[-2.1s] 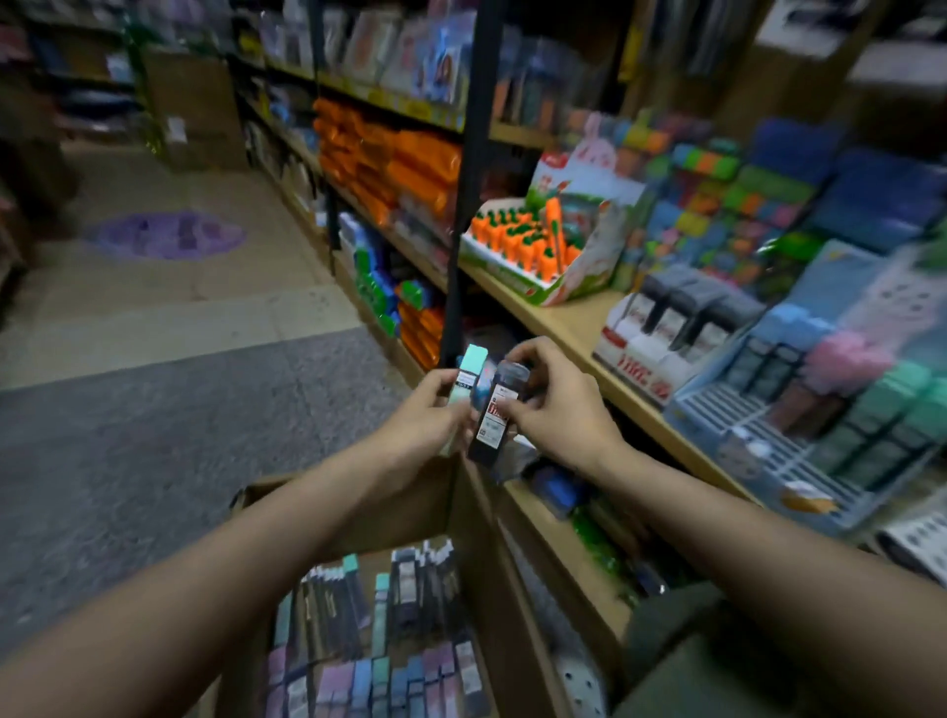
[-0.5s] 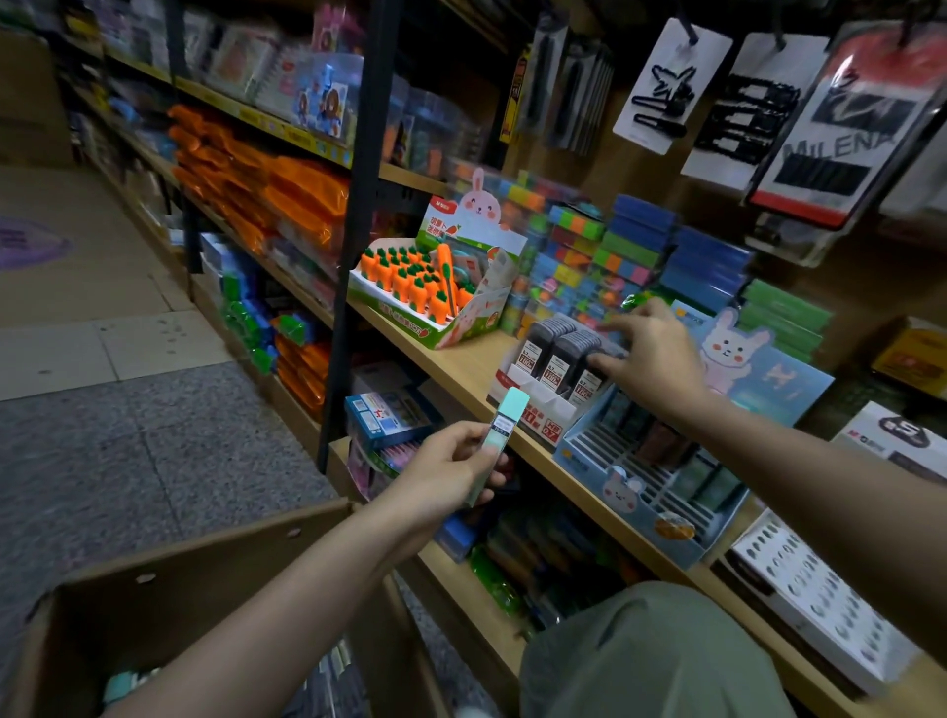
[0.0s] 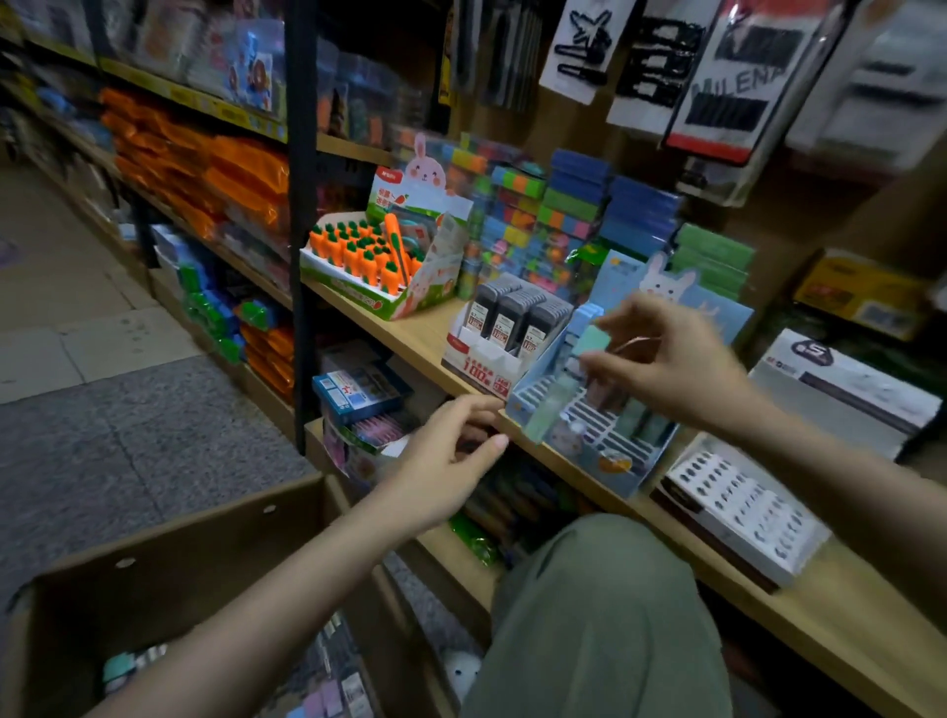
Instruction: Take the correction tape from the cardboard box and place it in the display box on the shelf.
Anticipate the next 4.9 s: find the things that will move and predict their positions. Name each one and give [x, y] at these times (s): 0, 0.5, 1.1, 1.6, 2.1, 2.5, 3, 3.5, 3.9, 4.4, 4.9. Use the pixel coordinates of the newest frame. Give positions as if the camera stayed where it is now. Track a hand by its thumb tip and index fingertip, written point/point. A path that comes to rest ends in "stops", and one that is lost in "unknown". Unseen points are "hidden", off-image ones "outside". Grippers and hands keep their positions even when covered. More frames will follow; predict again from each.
mint green lead refill case: [567, 383] [687, 401] [674, 408] stops
pink lead refill case: hidden hidden hidden hidden outside outside outside outside outside [214, 687] [167, 712]
light blue lead refill case: hidden hidden hidden hidden outside outside outside outside [297, 705] [233, 695] [187, 704]
left hand: [502, 435]/[506, 403] [608, 466]/[620, 422] [587, 479]/[614, 432] [460, 500]/[470, 482] outside outside outside outside [210, 700]/[219, 694] [229, 667]/[233, 672] [171, 682]/[183, 687]
right hand: [578, 361]/[598, 337] [688, 375]/[707, 355] [671, 402]/[684, 378] [516, 432]/[516, 416] [301, 696]/[304, 673] outside/[292, 699] outside/[291, 697] outside/[295, 675] [296, 700]/[301, 650] [237, 697]/[232, 637] [228, 713]/[247, 616]

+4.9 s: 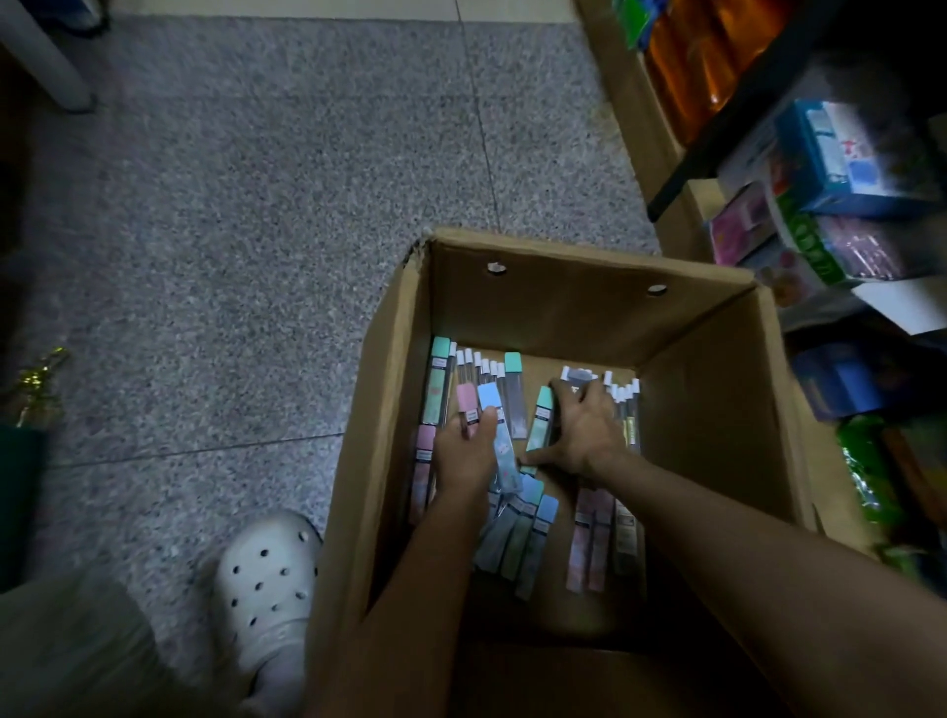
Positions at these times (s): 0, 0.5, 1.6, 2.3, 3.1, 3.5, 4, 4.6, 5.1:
pink lead refill case: [469, 415] [474, 416] [524, 397] outside outside outside outside outside outside
light blue lead refill case: [499, 437] [506, 438] [561, 437] outside outside outside hidden hidden hidden
black lead refill case: [577, 388] [573, 413] [606, 411] outside hidden hidden hidden hidden hidden
left hand: [490, 407]/[495, 415] [499, 411]/[501, 419] [557, 406]/[563, 412] outside outside outside unknown
right hand: [518, 457]/[552, 378] [562, 451]/[585, 373] [587, 462]/[639, 353] unknown

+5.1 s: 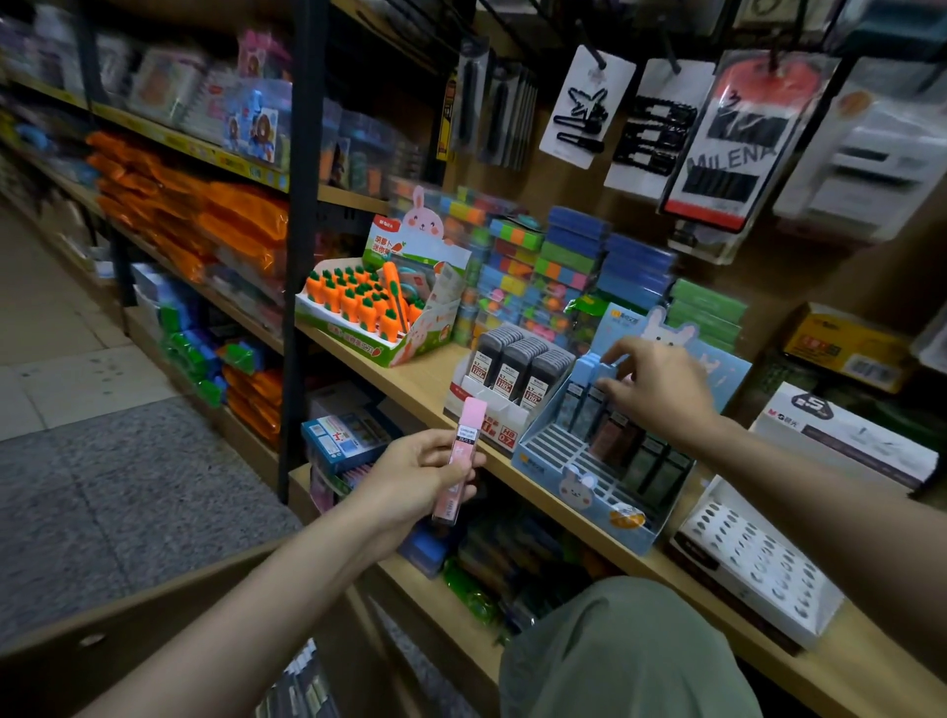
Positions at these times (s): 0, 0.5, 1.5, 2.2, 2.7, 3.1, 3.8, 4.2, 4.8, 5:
pink lead refill case: [459, 460] [475, 456] [685, 373] [633, 419] [631, 427] stops
left hand: [468, 464]/[476, 439] [483, 462]/[495, 442] [633, 424]/[646, 371] [591, 421]/[627, 372] [593, 428]/[627, 371] [593, 433]/[626, 370] [605, 422]/[643, 365] [605, 429]/[653, 373] [270, 622]/[283, 596] outside
right hand: [598, 376]/[602, 359] [591, 373]/[599, 346] [704, 356]/[734, 339] [639, 392]/[649, 378] [632, 388]/[649, 387] [640, 389]/[644, 391] [649, 432]/[659, 378] [640, 431]/[653, 373] [354, 567]/[351, 543] outside/[257, 717]

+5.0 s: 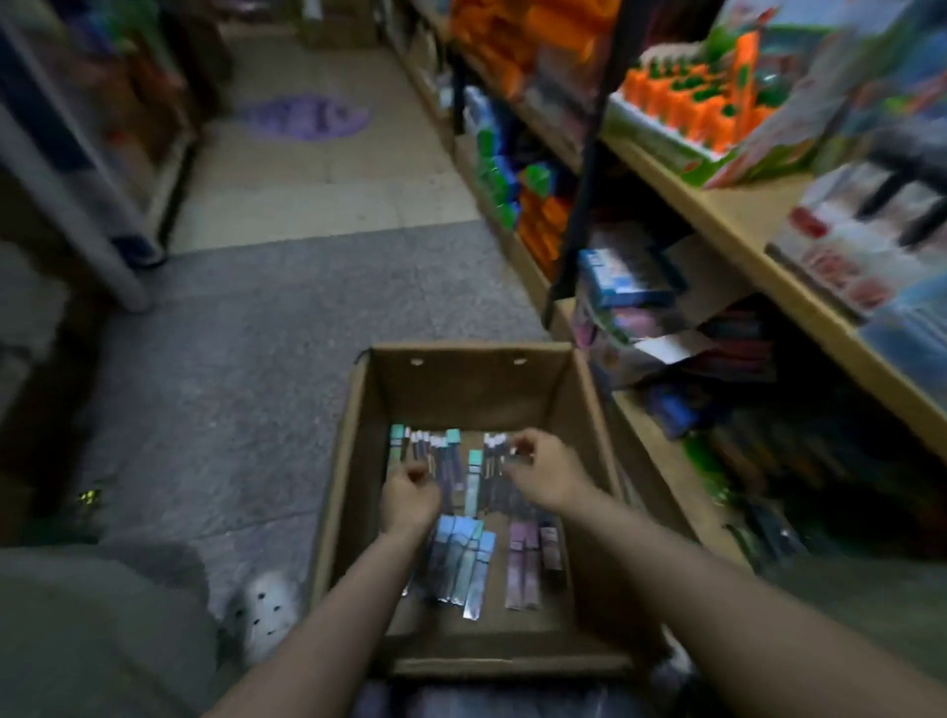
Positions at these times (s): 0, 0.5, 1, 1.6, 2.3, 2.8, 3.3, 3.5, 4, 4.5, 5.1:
pink lead refill case: hidden [384, 512] [395, 532] [434, 509] [441, 507] [456, 460] [573, 322] [646, 286] [772, 227] [756, 242] [813, 261]
black lead refill case: hidden hidden hidden [447, 526] [450, 511] [471, 479] [587, 342] [671, 316] outside outside outside
mint green lead refill case: [395, 449] [395, 449] [432, 458] [448, 459] [448, 459] [448, 459] [448, 459] [448, 459] hidden hidden hidden
left hand: [430, 481]/[428, 471] [439, 480]/[418, 444] [459, 507]/[444, 471] [437, 555]/[433, 493] [437, 522]/[433, 501] [468, 488]/[475, 484] [558, 328]/[559, 339] [645, 304]/[640, 299] [769, 230]/[786, 224] [762, 242]/[768, 240] [818, 266]/[830, 263]
right hand: [503, 467]/[504, 458] [464, 525]/[467, 474] [465, 539]/[470, 495] [477, 579]/[504, 522] [478, 507]/[482, 481] [478, 469]/[485, 446] [602, 321]/[618, 292] [692, 294]/[716, 257] outside outside [911, 208]/outside

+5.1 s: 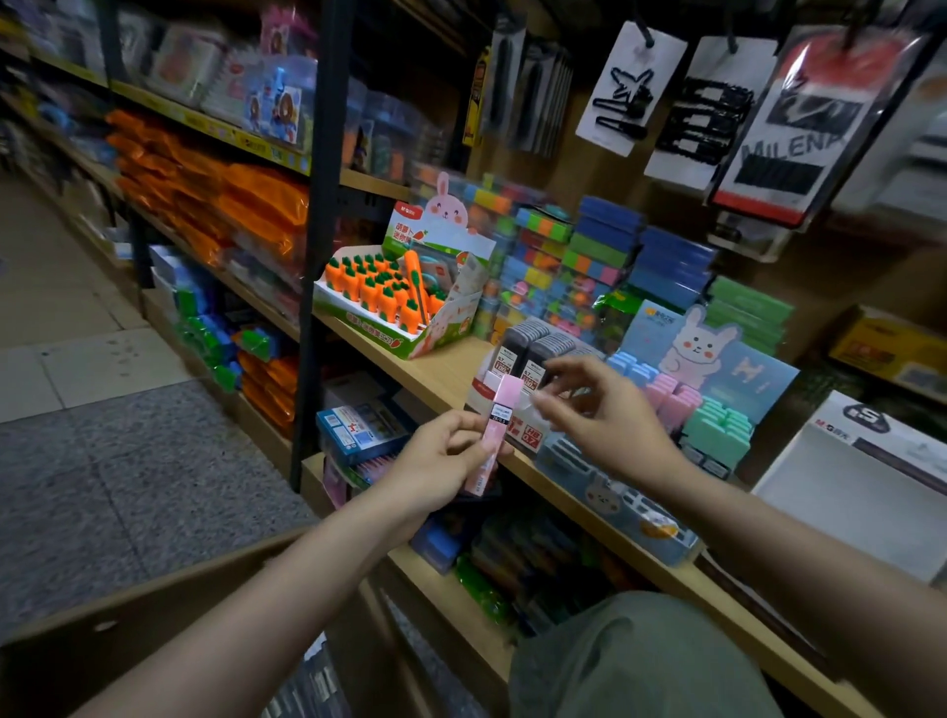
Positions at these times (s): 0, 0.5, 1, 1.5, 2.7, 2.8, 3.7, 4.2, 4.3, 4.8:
pink lead refill case: [493, 434] [678, 376] [638, 422] stops
left hand: [497, 434]/[503, 428] [586, 503]/[593, 439] [570, 522]/[574, 448] [565, 524]/[574, 448] [634, 454]/[635, 383] [677, 435]/[676, 362] [622, 436]/[643, 394] outside outside outside
right hand: [531, 394]/[540, 365] [684, 366]/[703, 355] [645, 397]/[661, 392] [666, 405]/[683, 372] [689, 415]/[703, 349] [688, 432]/[700, 354] [679, 434]/[671, 397] outside outside outside

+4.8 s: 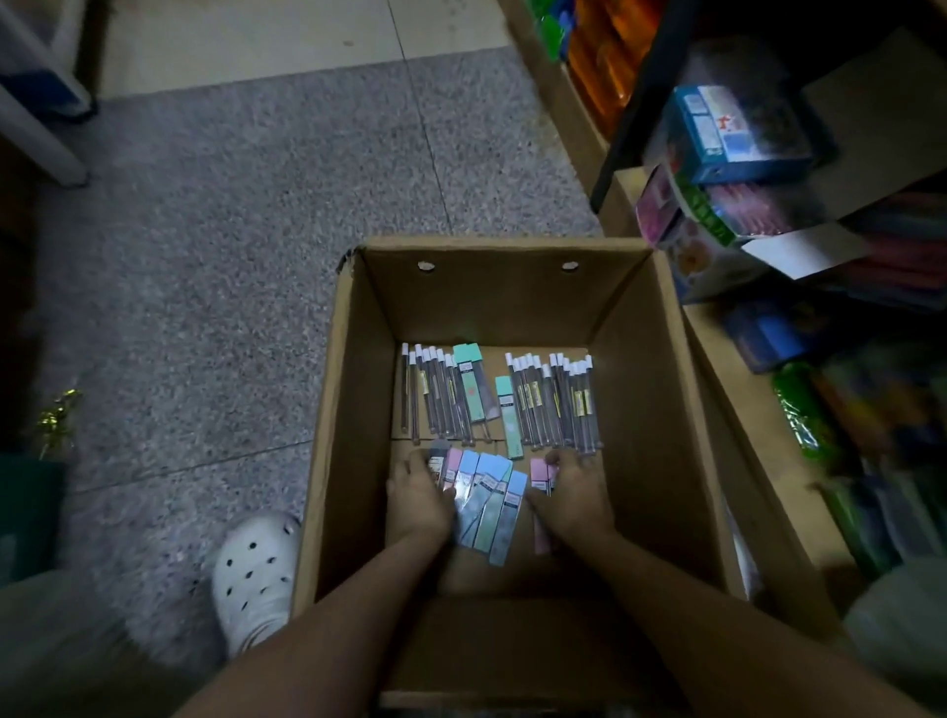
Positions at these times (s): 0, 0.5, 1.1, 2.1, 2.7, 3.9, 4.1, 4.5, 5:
black lead refill case: [435, 466] [436, 467] [473, 417] outside outside outside hidden outside outside
light blue lead refill case: [507, 517] [505, 526] [529, 454] hidden outside hidden hidden hidden hidden
left hand: [450, 491]/[426, 454] [446, 487]/[429, 465] [486, 438]/[476, 408] unknown
right hand: [528, 487]/[543, 457] [475, 491]/[505, 447] [539, 439]/[556, 416] unknown

